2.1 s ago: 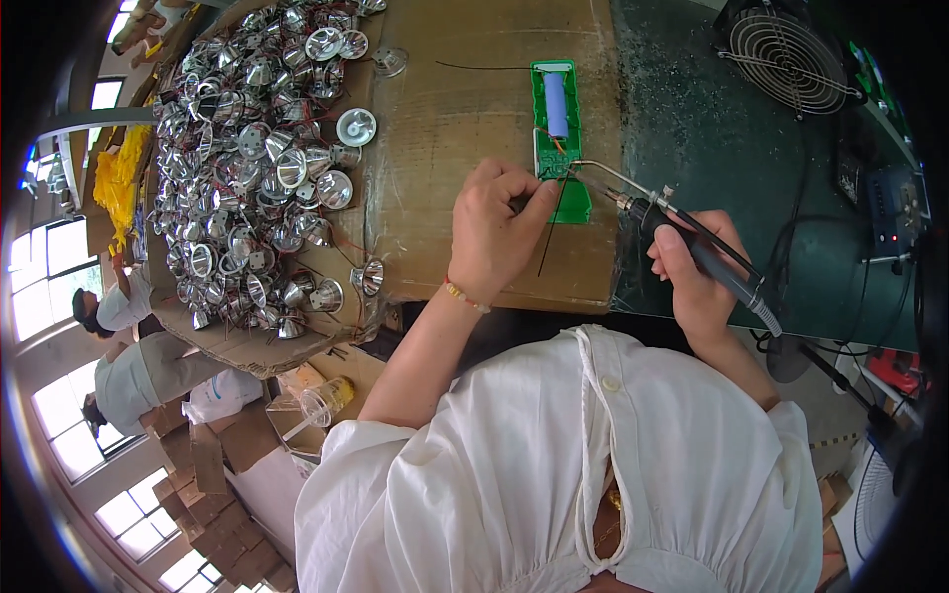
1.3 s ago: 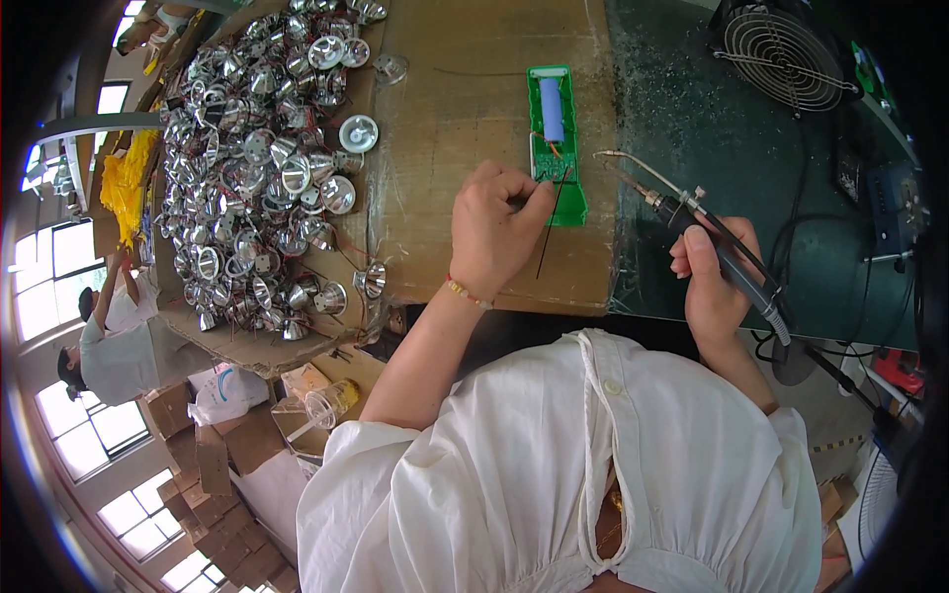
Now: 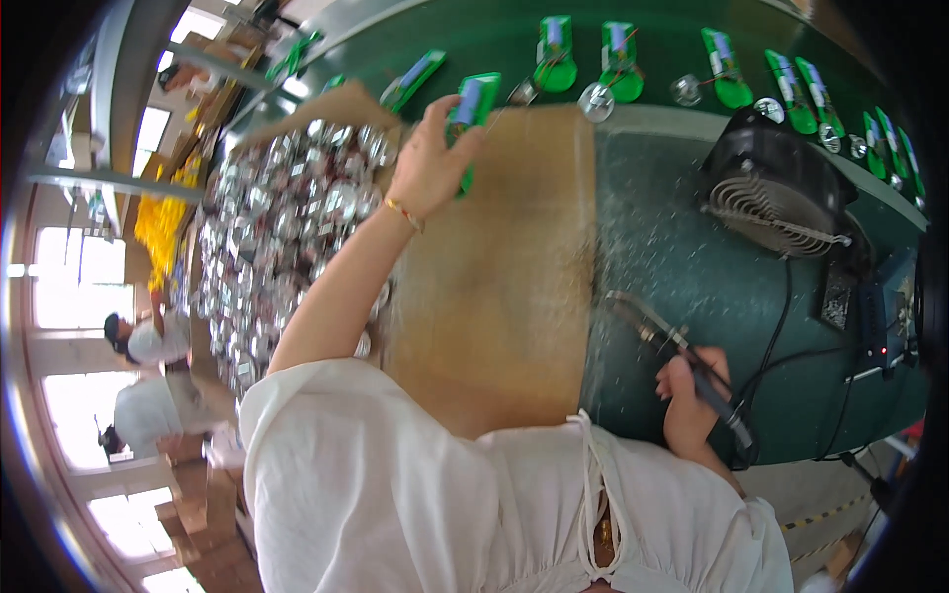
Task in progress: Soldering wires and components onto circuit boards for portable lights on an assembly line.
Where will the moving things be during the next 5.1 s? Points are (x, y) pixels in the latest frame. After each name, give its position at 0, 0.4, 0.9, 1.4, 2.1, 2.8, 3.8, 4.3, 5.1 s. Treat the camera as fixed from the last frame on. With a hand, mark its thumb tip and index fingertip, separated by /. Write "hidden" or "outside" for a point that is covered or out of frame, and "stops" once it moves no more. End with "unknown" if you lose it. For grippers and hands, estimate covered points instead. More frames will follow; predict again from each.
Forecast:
soldering iron with solder feed tube: (700, 374) (714, 363) (715, 387) (689, 406) (636, 422) (638, 423) (632, 415) (654, 408) (701, 384)
green light housing with battery and board: (469, 122) (533, 320) (533, 320) (533, 320) (533, 320) (533, 320) (533, 320) (533, 320) (548, 133)
silver reflector cup with wires: (380, 406) (380, 406) (374, 385) hidden hidden hidden hidden hidden (527, 210)
left hand: (482, 131)/(454, 99) (502, 380)/(465, 347) (429, 368)/(407, 375) (494, 341)/(482, 335) (514, 356)/(508, 357) (514, 353)/(507, 357) (511, 346)/(506, 357) (511, 342)/(506, 354) (539, 162)/(525, 161)
right hand: (675, 356)/(682, 353) (704, 343)/(699, 340) (700, 363)/(696, 360) (674, 387)/(678, 379) (601, 411)/(619, 400) (613, 406)/(626, 396) (607, 395)/(618, 388) (629, 396)/(643, 385) (683, 367)/(692, 361)

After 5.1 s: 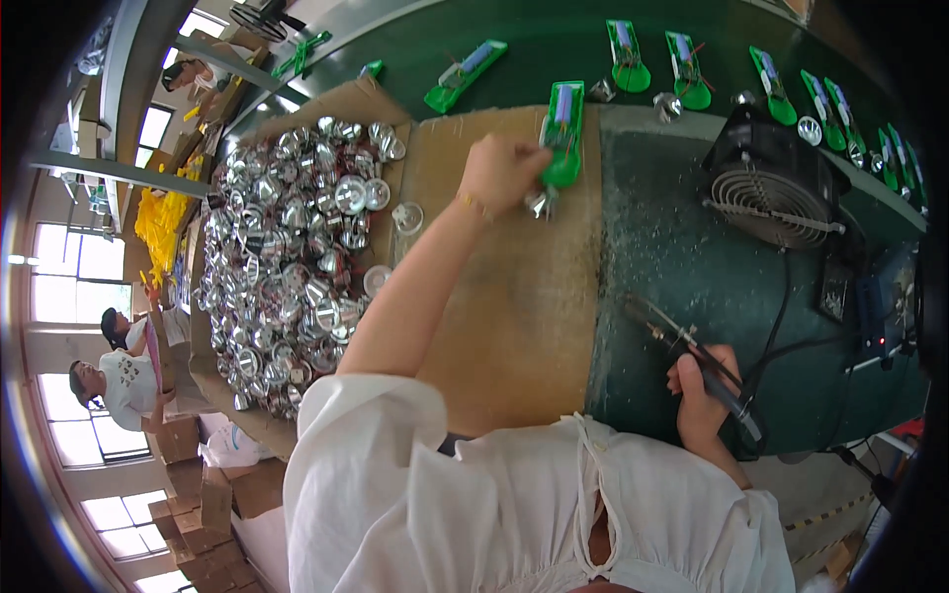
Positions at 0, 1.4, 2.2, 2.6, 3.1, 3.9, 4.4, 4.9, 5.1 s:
soldering iron with solder feed tube: (706, 374) (714, 362) (720, 350) (723, 361) (666, 400) (638, 393) (645, 395) (641, 397) (665, 389)
green light housing with battery and board: (560, 133) (587, 74) stops
silver reflector cup with wires: (540, 205) (536, 104) stops
silver reflector cup with wires: hidden (509, 301) (482, 355) hidden hidden (498, 351) stops
left hand: (551, 161)/(538, 162) (448, 299)/(436, 299) (485, 322)/(482, 310) (512, 338)/(513, 337) (512, 338)/(509, 339) (523, 341)/(519, 341) stops
right hand: (688, 357)/(696, 352) (699, 344)/(702, 340) (708, 335)/(708, 333) (712, 346)/(711, 341) (641, 389)/(656, 376) (609, 377)/(623, 371) (621, 380)/(634, 369) (611, 382)/(625, 373) (644, 381)/(661, 365)

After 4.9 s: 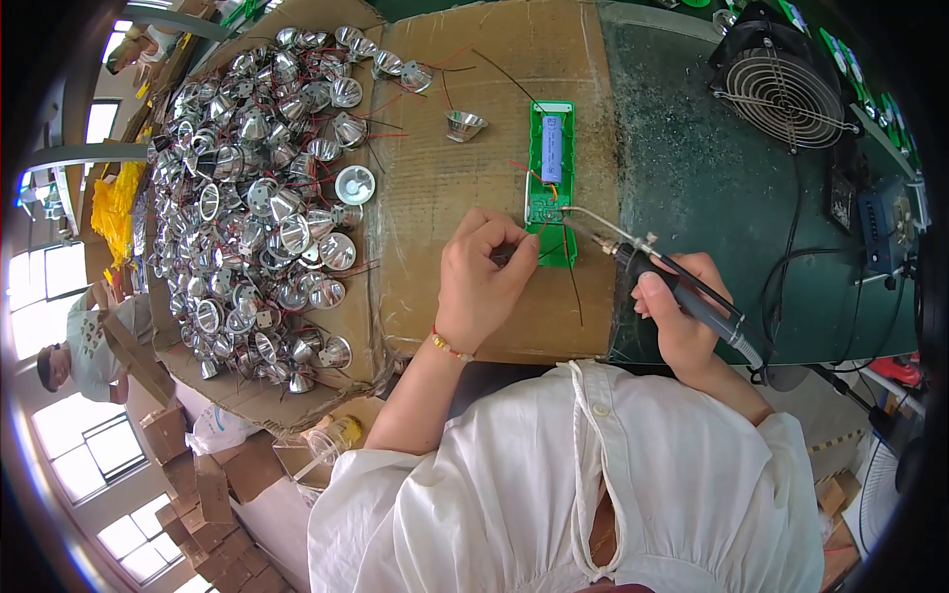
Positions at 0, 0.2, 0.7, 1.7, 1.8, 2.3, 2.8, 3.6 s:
soldering iron with solder feed tube: (682, 292) (712, 279) (703, 291) (685, 273) (681, 274) (698, 271) (729, 269) (728, 269)
silver reflector cup with wires: (503, 254) (507, 250) (505, 251) (525, 272) (522, 275) stops
left hand: (529, 239)/(523, 242) (530, 235)/(524, 239) (530, 236)/(521, 241) (533, 226)/(521, 236) (532, 228)/(521, 238) (532, 226)/(520, 237) (518, 222)/(512, 227) outside
right hand: (648, 277)/(660, 266) (688, 270)/(703, 252) (670, 273)/(679, 258) (646, 256)/(656, 248) (643, 255)/(654, 249) (657, 251)/(666, 245) (702, 245)/(707, 238) (699, 248)/(708, 246)

